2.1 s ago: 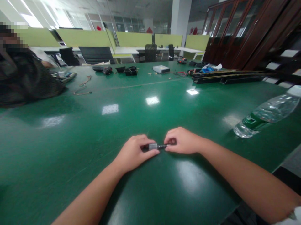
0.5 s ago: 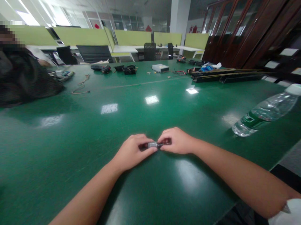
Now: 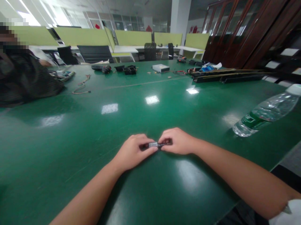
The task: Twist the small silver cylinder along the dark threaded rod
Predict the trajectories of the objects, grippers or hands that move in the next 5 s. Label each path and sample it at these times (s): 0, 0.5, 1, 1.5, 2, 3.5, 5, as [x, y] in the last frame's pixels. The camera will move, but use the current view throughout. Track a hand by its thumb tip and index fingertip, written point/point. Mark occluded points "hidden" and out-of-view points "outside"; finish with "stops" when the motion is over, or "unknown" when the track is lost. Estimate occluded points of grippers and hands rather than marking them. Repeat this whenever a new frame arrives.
right hand: [163, 149]/[160, 147] [163, 149]/[160, 147] [165, 148]/[162, 147] [164, 149]/[163, 147] [169, 149]/[168, 147] [163, 151]/[160, 149] [177, 146]/[174, 145]

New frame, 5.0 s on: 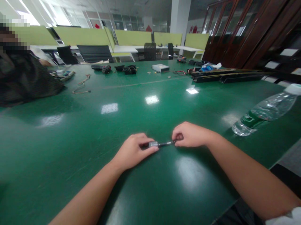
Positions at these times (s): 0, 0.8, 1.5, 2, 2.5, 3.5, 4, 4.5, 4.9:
right hand: [177, 145]/[174, 144] [164, 149]/[159, 146] [163, 149]/[161, 146] [164, 148]/[162, 147] [167, 148]/[165, 146] [174, 145]/[171, 145] [163, 149]/[161, 146] [165, 149]/[162, 146] [166, 149]/[163, 146]

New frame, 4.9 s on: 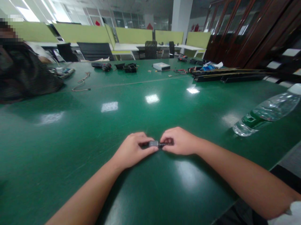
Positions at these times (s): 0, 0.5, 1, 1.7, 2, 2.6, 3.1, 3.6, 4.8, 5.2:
right hand: [165, 149]/[162, 146] [166, 149]/[165, 146] [176, 145]/[175, 143] [163, 150]/[161, 146] [163, 148]/[161, 146] [165, 148]/[163, 146] [166, 148]/[164, 146] [165, 148]/[164, 146] [175, 146]/[174, 143] [163, 149]/[160, 146]

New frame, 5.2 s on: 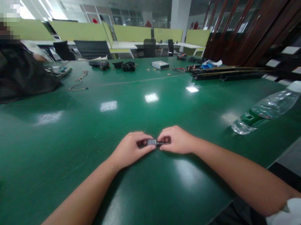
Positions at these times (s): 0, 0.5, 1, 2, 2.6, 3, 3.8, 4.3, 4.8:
left hand: [155, 146]/[155, 143] [154, 147]/[154, 143] [155, 147]/[153, 144] [154, 148]/[149, 147] [155, 151]/[149, 147] [155, 147]/[151, 147] [155, 148]/[148, 148] stops
right hand: [160, 149]/[158, 145] [160, 148]/[158, 145] [163, 147]/[160, 144] [171, 142]/[168, 140] [158, 148]/[156, 145] [158, 148]/[157, 145] [161, 148]/[160, 145] [167, 146]/[166, 144] [173, 144]/[172, 141]

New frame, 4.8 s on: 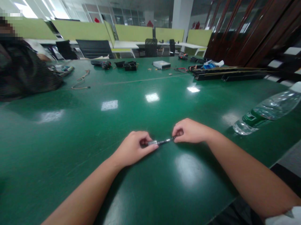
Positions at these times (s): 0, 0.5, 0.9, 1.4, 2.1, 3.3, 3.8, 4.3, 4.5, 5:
right hand: [175, 142]/[174, 139] [164, 145]/[161, 142] [164, 144]/[159, 141] [162, 145]/[158, 143] [165, 145]/[161, 144] [161, 146]/[159, 143] [162, 146]/[160, 143] [164, 146]/[162, 144] [164, 146]/[163, 144] [166, 146]/[165, 144]

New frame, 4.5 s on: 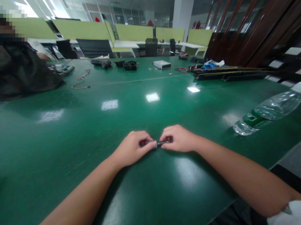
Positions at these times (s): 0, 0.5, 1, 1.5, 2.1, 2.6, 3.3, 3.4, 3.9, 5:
left hand: [156, 144]/[153, 147] [156, 144]/[153, 147] [156, 144]/[153, 147] [156, 145]/[152, 147] [156, 150]/[150, 147] stops
right hand: [163, 147]/[161, 145] [165, 147]/[163, 145] [170, 145]/[168, 144] [170, 145]/[168, 143] [163, 146]/[159, 145] [162, 147]/[157, 145] [163, 146]/[160, 145] [163, 147]/[160, 146] [164, 146]/[162, 145] [164, 146]/[158, 143]

